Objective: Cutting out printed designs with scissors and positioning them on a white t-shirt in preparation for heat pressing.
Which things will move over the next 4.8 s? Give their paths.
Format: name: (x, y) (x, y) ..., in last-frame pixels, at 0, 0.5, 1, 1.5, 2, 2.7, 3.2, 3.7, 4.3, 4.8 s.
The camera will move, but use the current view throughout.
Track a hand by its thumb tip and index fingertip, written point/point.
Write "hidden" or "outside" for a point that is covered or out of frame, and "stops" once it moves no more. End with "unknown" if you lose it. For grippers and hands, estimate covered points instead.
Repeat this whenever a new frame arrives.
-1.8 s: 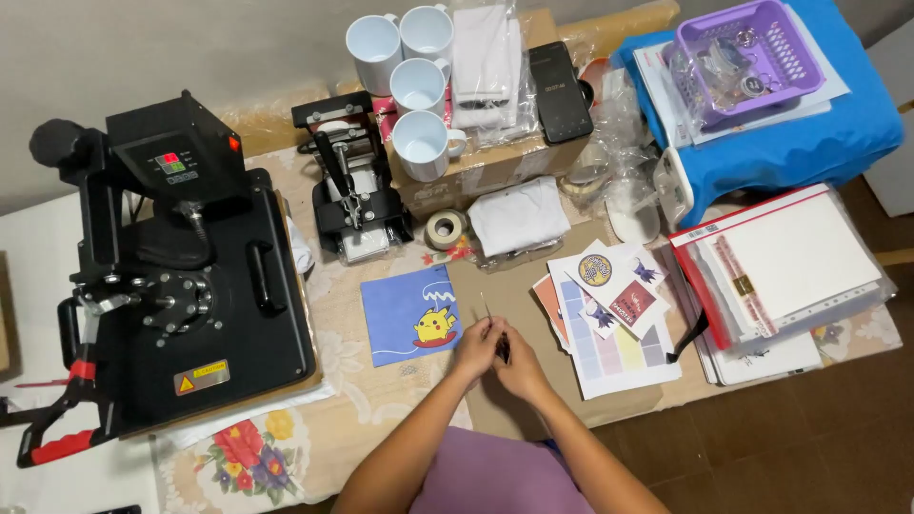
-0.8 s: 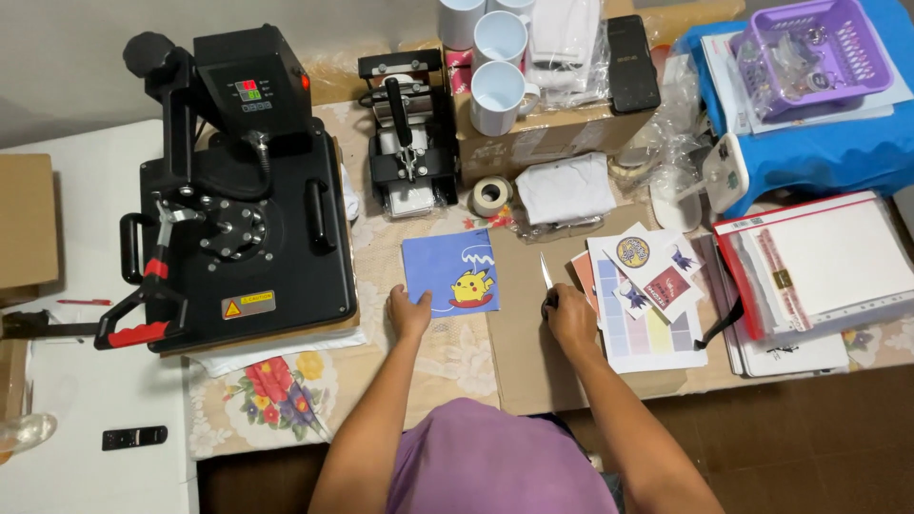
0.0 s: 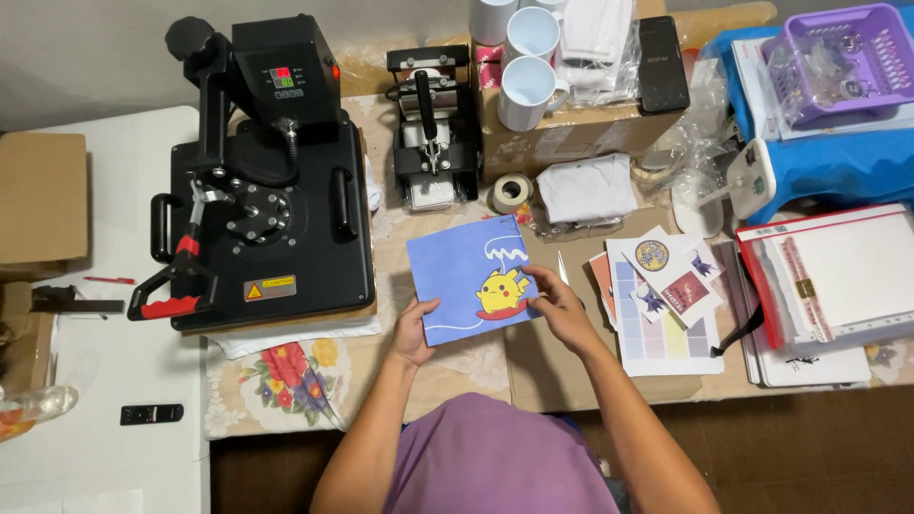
black-handled scissors: (564, 274) (564, 274) (564, 274) (564, 274) (564, 274) (564, 274) (569, 291) (568, 290) (554, 306) (482, 351)
blue Pikachu print: (473, 278) (518, 283) (515, 285) (524, 279) (498, 305) (500, 331) stops
small white paper piece: hidden hidden hidden hidden (442, 258) (442, 258) (441, 259) (440, 266) (476, 312) (469, 356)
left hand: (438, 299)/(436, 279) (472, 285)/(497, 290) (461, 292)/(494, 290) (455, 286)/(488, 277) (462, 300)/(464, 300) (465, 343)/(463, 335) (434, 254)/(427, 242) (434, 264)/(429, 262) (479, 324)/(475, 312) (479, 369)/(473, 360)
right hand: (530, 303)/(520, 270) (473, 354)/(472, 281) (495, 349)/(496, 270) (586, 272)/(582, 260) (533, 303)/(537, 289) (544, 324)/(554, 311) (566, 317)/(570, 306) (566, 314)/(575, 305) (534, 328)/(540, 304) (496, 356)/(502, 327)

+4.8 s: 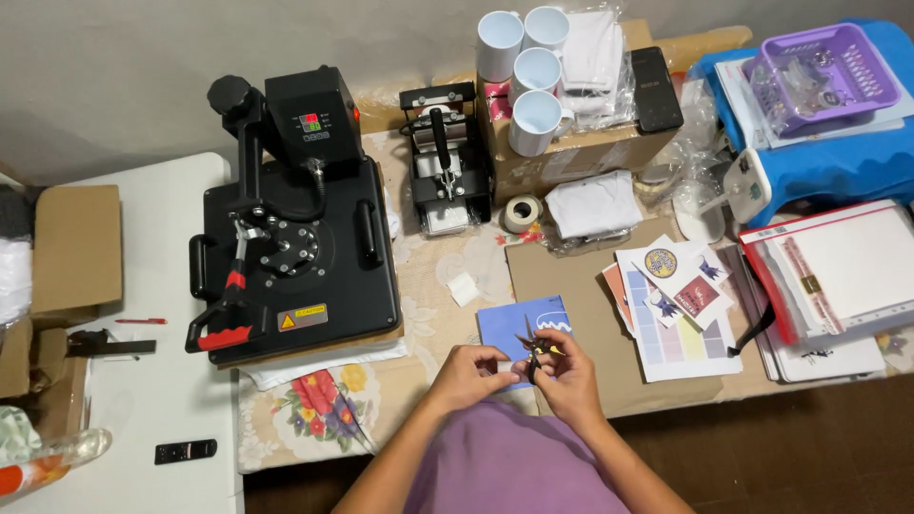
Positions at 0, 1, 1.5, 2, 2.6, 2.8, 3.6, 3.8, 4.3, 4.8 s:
black-handled scissors: (534, 351) (558, 388) (570, 390) (579, 391) (584, 386) (582, 383) (575, 368) (573, 363) (577, 357) (578, 357)
small white paper piece: (506, 367) (514, 320) (527, 330) (536, 334) (541, 329) (541, 327) (537, 318) (536, 317) (527, 296) (536, 295)
left hand: (517, 378)/(510, 370) (519, 329)/(514, 322) (533, 337)/(528, 331) (545, 343)/(538, 339) (548, 338)/(542, 330) (548, 335)/(542, 325) (549, 328)/(540, 318) (548, 328)/(538, 313) (537, 299)/(533, 297) (546, 298)/(537, 289)
right hand: (532, 365)/(535, 336) (537, 410)/(533, 369) (546, 410)/(542, 369) (554, 413)/(553, 379) (558, 406)/(557, 376) (555, 405)/(559, 375) (550, 395)/(561, 368) (551, 387)/(563, 364) (554, 374)/(559, 360) (553, 379)/(552, 351)

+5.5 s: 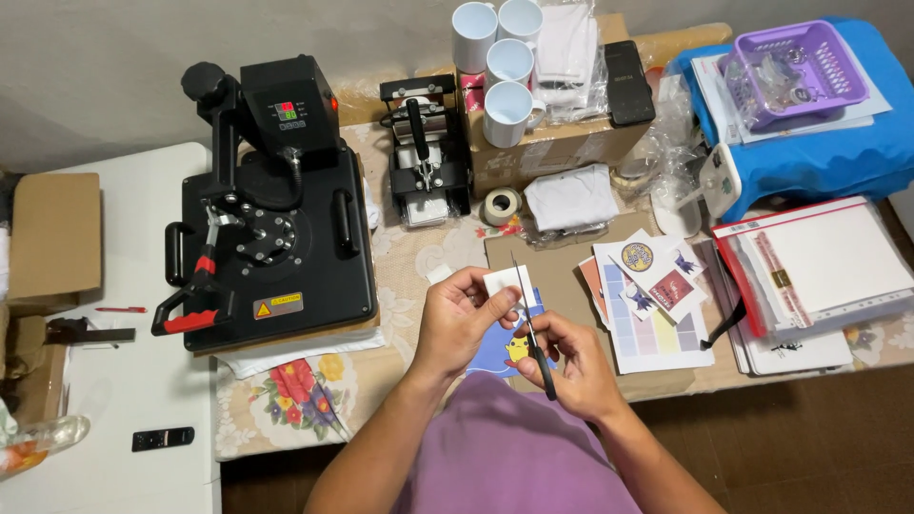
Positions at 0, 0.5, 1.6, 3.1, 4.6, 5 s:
black-handled scissors: (531, 334) (532, 332) (527, 313) (532, 311) (535, 318) (533, 320)
small white paper piece: (506, 287) (506, 285) (494, 250) (515, 265) (523, 264) (523, 265)
left hand: (516, 291)/(512, 287) (517, 291)/(510, 285) (494, 256)/(498, 254) (515, 271)/(516, 277) (519, 273)/(522, 273) (521, 276)/(523, 275)
right hand: (517, 364)/(518, 338) (512, 361)/(519, 335) (508, 331)/(515, 312) (511, 334)/(521, 318) stops

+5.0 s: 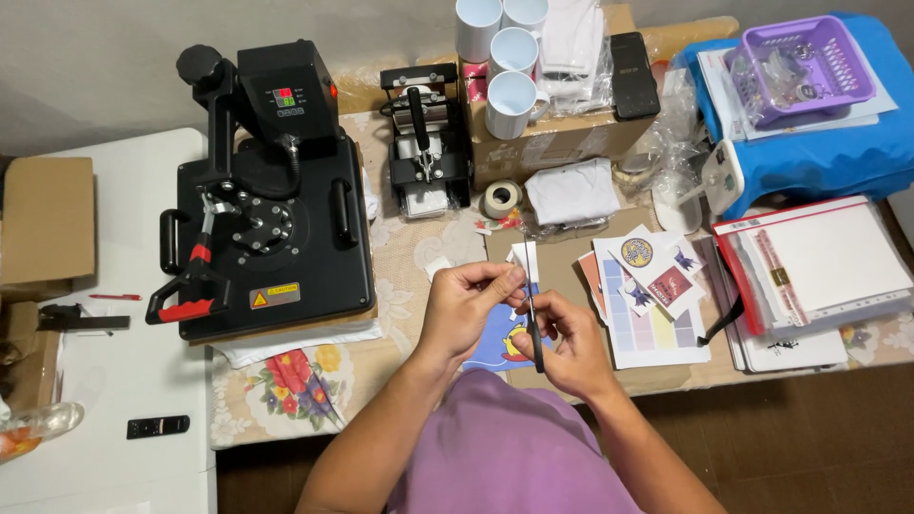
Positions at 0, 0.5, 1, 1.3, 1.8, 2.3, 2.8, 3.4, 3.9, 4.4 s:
black-handled scissors: (531, 316) (532, 315) (528, 308) (531, 313) (601, 340) (598, 356) (602, 359) (575, 342) (567, 343) (556, 337)
small white paper piece: (523, 260) (520, 259) (504, 241) (502, 242) (498, 261) hidden hidden hidden hidden hidden
small white paper piece: (438, 267) (438, 267) (438, 267) (438, 267) (438, 267) (438, 267) (438, 267) (444, 271) (428, 276) (521, 286)
left hand: (520, 272)/(522, 270) (517, 271)/(520, 270) (508, 251)/(506, 255) (508, 254)/(501, 256) (503, 268)/(496, 257) (483, 246)/(487, 226) (500, 240)/(503, 236) (450, 284)/(430, 269) (436, 284)/(408, 275) (534, 296)/(532, 286)
right hand: (511, 336)/(518, 315) (508, 337)/(520, 319) (511, 332)/(515, 316) (528, 331)/(515, 328) (588, 345)/(585, 351) (587, 362)/(590, 368) (591, 360)/(595, 372) (565, 352)/(568, 349) (558, 355)/(560, 351) (548, 361)/(544, 338)

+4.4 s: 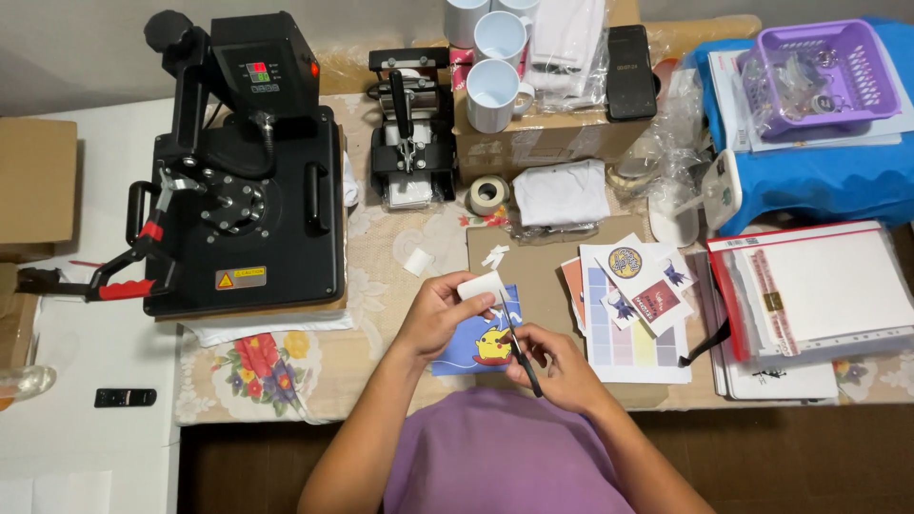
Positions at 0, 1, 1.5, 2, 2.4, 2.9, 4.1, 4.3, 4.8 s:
black-handled scissors: (516, 346) (536, 369) (536, 363) (537, 355) (537, 347) (518, 289) (525, 322) (526, 320) (525, 304)
small white paper piece: (480, 290) (504, 312) (507, 313) (509, 307) (508, 299) (481, 259) (501, 273) (500, 273) (496, 265)
left hand: (494, 301)/(494, 291) (520, 323)/(511, 318) (524, 326)/(520, 318) (526, 320)/(520, 312) (528, 314)/(520, 305) (496, 267)/(492, 259) (511, 286)/(512, 277) (511, 284)/(511, 276) (504, 277)/(497, 265)
right hand: (503, 370)/(504, 345) (515, 393)/(513, 350) (516, 390)/(518, 355) (517, 383)/(525, 358) (517, 376)/(524, 353) (497, 300)/(501, 298) (505, 344)/(510, 327) (505, 344)/(511, 326) (505, 324)/(509, 312)

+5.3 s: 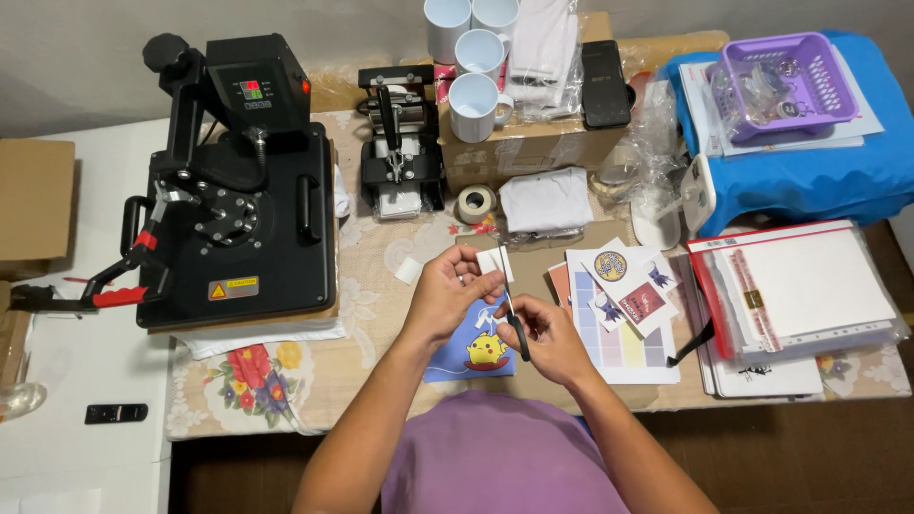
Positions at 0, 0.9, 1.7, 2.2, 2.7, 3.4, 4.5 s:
black-handled scissors: (511, 311) (513, 309) (508, 303) (512, 307) (510, 306) (503, 309) (540, 368)
left hand: (501, 274)/(490, 263) (495, 271)/(491, 263) (487, 260)/(486, 258) (496, 267)/(494, 265) (492, 266)/(492, 263) (481, 264)/(476, 264) (412, 280)/(393, 262)
right hand: (493, 328)/(496, 320) (493, 334)/(500, 320) (489, 323)/(495, 316) (493, 326)/(499, 317) (490, 330)/(498, 318) (492, 319)/(489, 328) (527, 380)/(528, 379)

